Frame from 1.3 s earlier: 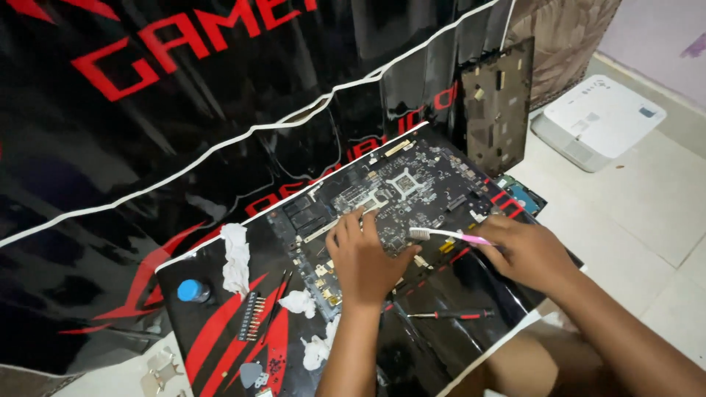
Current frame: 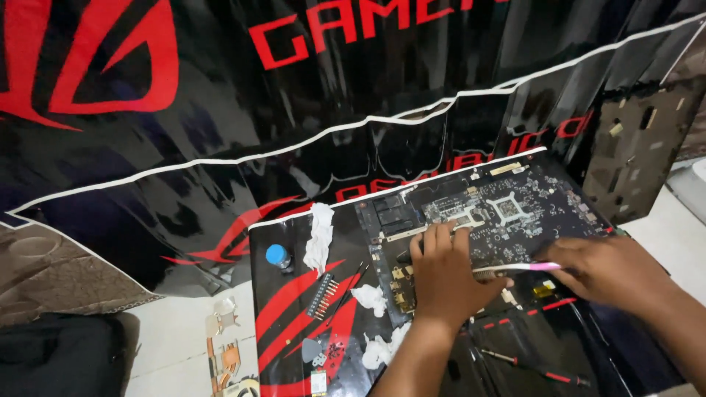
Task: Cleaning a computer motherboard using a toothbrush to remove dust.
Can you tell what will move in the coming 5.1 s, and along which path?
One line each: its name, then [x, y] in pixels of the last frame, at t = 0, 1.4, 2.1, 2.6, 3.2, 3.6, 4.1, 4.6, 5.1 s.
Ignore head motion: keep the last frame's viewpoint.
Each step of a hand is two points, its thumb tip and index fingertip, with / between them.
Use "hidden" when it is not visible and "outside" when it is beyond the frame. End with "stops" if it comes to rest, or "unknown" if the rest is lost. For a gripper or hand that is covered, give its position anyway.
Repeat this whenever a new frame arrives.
pink and white toothbrush: [527, 266] [512, 271] [514, 271] [552, 265] [639, 266] [614, 230] [638, 253] [590, 205] [567, 230]
left hand: [509, 282]/[468, 233] [509, 283]/[471, 229] [514, 277]/[475, 227] [514, 274]/[474, 223] [516, 278]/[474, 229] [520, 279]/[476, 227] [519, 277]/[479, 226] stops
right hand: [560, 268]/[549, 260] [546, 275]/[544, 264] [546, 276]/[540, 262] [601, 296]/[563, 245] outside/[655, 273] [662, 282]/[632, 236] outside/[652, 266] [631, 256]/[599, 205] [632, 281]/[576, 224]

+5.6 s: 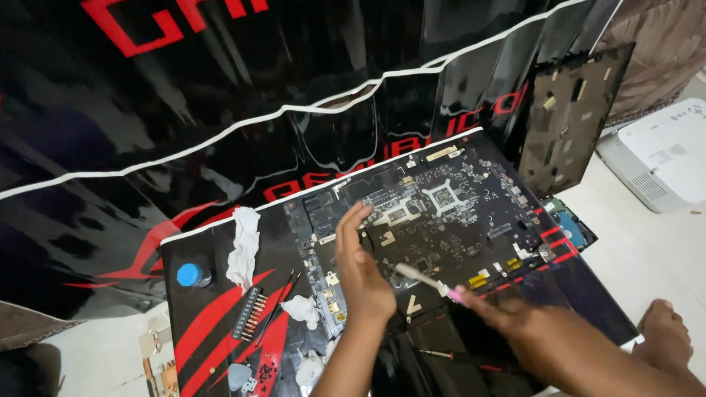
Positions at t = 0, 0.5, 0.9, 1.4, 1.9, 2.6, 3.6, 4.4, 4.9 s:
pink and white toothbrush: [448, 291] [480, 266] [460, 255] [397, 270] [374, 270] [373, 275] [411, 213] [440, 196] [469, 187]
left hand: [356, 256]/[373, 208] [461, 297]/[444, 316] [474, 327]/[432, 324] [481, 346]/[496, 333] [473, 316]/[473, 311] [477, 312]/[475, 312] [479, 305]/[486, 287] stops
right hand: [525, 343]/[458, 293] [535, 302]/[490, 263] [508, 283]/[467, 251] [441, 270]/[412, 257] [385, 260]/[403, 258] [388, 268]/[406, 261] [429, 207]/[456, 218] [463, 198]/[487, 210] [491, 189]/[514, 198]

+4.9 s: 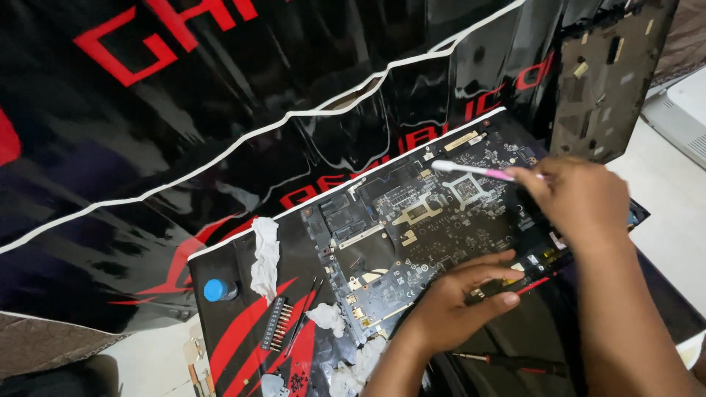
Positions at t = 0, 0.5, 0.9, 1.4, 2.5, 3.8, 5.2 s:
pink and white toothbrush: [491, 172] [512, 165] [485, 177] [482, 177] [488, 174] [545, 153] [465, 189]
left hand: [511, 301]/[520, 280] [513, 298]/[522, 277] [512, 301]/[520, 280] [511, 299]/[521, 278] [500, 302]/[509, 280] [501, 295]/[512, 276] [492, 299]/[501, 277]
right hand: [516, 173]/[543, 181] [538, 167]/[566, 187] [508, 178]/[532, 195] [508, 177]/[532, 198] [513, 175]/[537, 178] [567, 157]/[588, 179] [492, 188]/[518, 196]

